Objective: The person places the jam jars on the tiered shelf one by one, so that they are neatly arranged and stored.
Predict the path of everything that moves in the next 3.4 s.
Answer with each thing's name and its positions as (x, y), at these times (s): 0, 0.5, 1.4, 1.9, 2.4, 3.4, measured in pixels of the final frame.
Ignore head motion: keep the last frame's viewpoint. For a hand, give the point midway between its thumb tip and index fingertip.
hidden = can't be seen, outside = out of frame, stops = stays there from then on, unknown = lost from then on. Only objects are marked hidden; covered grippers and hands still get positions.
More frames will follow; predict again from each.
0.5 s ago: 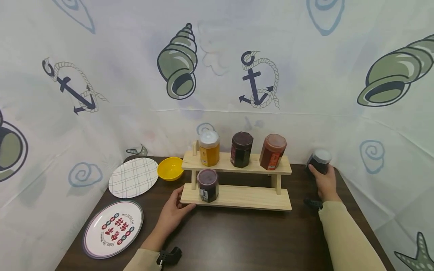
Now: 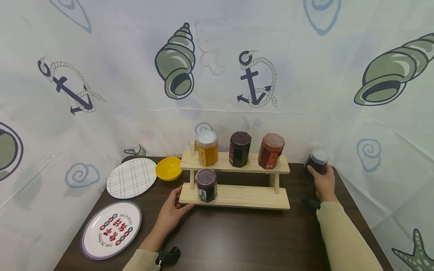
dark jam jar with white lid: (316, 161) (319, 164) (323, 172) (326, 171) (330, 162) (245, 179)
right hand: (309, 163) (312, 163) (317, 171) (323, 168) (324, 160) (237, 179)

